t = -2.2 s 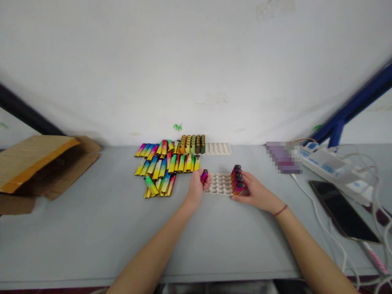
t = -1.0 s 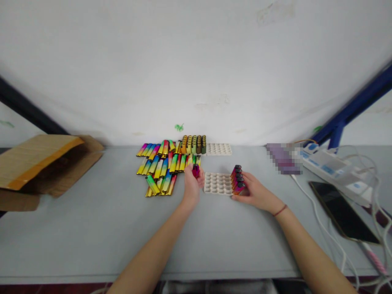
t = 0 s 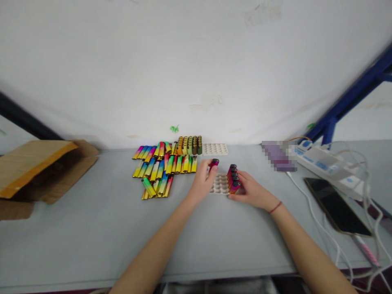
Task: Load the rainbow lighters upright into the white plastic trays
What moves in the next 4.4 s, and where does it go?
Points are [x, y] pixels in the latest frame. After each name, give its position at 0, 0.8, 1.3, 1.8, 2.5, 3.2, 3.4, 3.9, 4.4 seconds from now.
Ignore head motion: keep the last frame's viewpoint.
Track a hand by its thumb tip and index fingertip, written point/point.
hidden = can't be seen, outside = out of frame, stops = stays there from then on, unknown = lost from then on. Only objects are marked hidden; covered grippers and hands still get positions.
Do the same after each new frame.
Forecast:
magenta and gold lighter: [213, 166] [224, 169] stops
green and gold lighter: [194, 164] [194, 164] [194, 164] [194, 164] [196, 160] [190, 167] [189, 169] [193, 171] [195, 172]
left hand: [216, 167]/[216, 165] [226, 170]/[227, 170] [223, 174]/[225, 167] [194, 167]/[193, 168] [198, 163]/[199, 157] [187, 157]/[195, 169] [187, 161]/[193, 173] [191, 165]/[197, 176] [194, 165]/[196, 176]

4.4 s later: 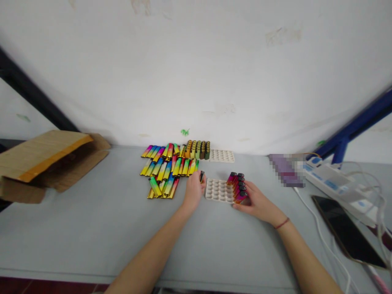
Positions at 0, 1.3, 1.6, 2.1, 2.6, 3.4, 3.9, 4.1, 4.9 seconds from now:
green and gold lighter: [202, 176] [224, 186] [230, 183] stops
silver and gold lighter: [196, 168] [196, 168] [196, 168] [196, 168] [197, 164] [215, 171] [207, 176] [203, 179] [201, 179]
left hand: [201, 169]/[202, 181] [228, 187]/[230, 180] [228, 186]/[233, 180] [197, 171]/[194, 164] [194, 166]/[193, 168] [222, 177]/[217, 173] [207, 167]/[211, 175] [195, 162]/[207, 179] [198, 167]/[199, 184]

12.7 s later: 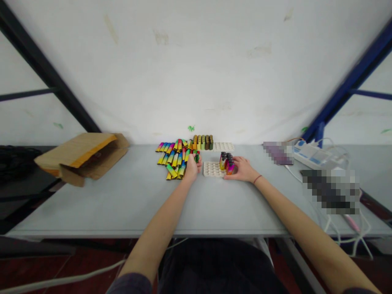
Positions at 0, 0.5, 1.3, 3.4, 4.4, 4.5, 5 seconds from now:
green and gold lighter: [197, 158] [208, 157] [220, 162] [223, 166] stops
green and gold lighter: [171, 171] [171, 171] [171, 171] [186, 149] [185, 156] stops
left hand: [195, 151]/[198, 161] [214, 155]/[213, 155] [222, 166]/[221, 160] [189, 144]/[190, 151] [180, 146]/[186, 158] [180, 146]/[187, 158] [182, 147]/[189, 156]

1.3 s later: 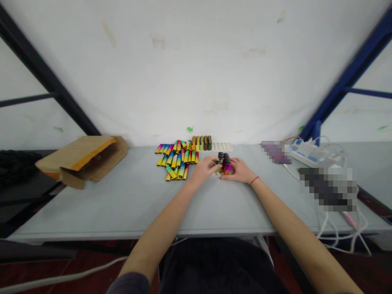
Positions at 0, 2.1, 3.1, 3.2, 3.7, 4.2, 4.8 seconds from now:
green and gold lighter: [171, 171] [185, 150] [184, 156] [184, 157] [186, 156] [213, 163] [218, 167]
left hand: [221, 166]/[219, 160] [188, 145]/[189, 151] [179, 147]/[185, 159] [179, 147]/[186, 159] [181, 148]/[188, 157] [219, 167]/[219, 163] [222, 170]/[219, 164]

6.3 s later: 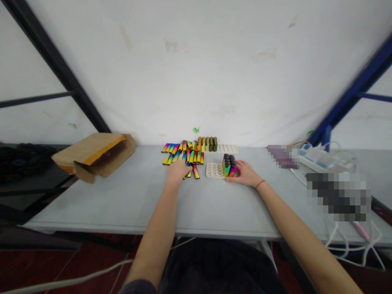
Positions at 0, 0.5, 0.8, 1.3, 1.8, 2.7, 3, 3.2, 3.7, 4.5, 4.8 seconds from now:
blue and gold lighter: [188, 164] [189, 160] [190, 161] [190, 161] [190, 161] [198, 159] [195, 157] [196, 158] [197, 158] [205, 156] [214, 159]
left hand: [191, 168]/[187, 170] [192, 169]/[188, 170] [191, 169]/[188, 169] [191, 169]/[189, 168] [190, 166]/[189, 167] [193, 148]/[202, 153] [189, 146]/[197, 159] [193, 149]/[197, 161] [194, 151]/[198, 162] [206, 153]/[209, 157] [217, 160]/[218, 157]

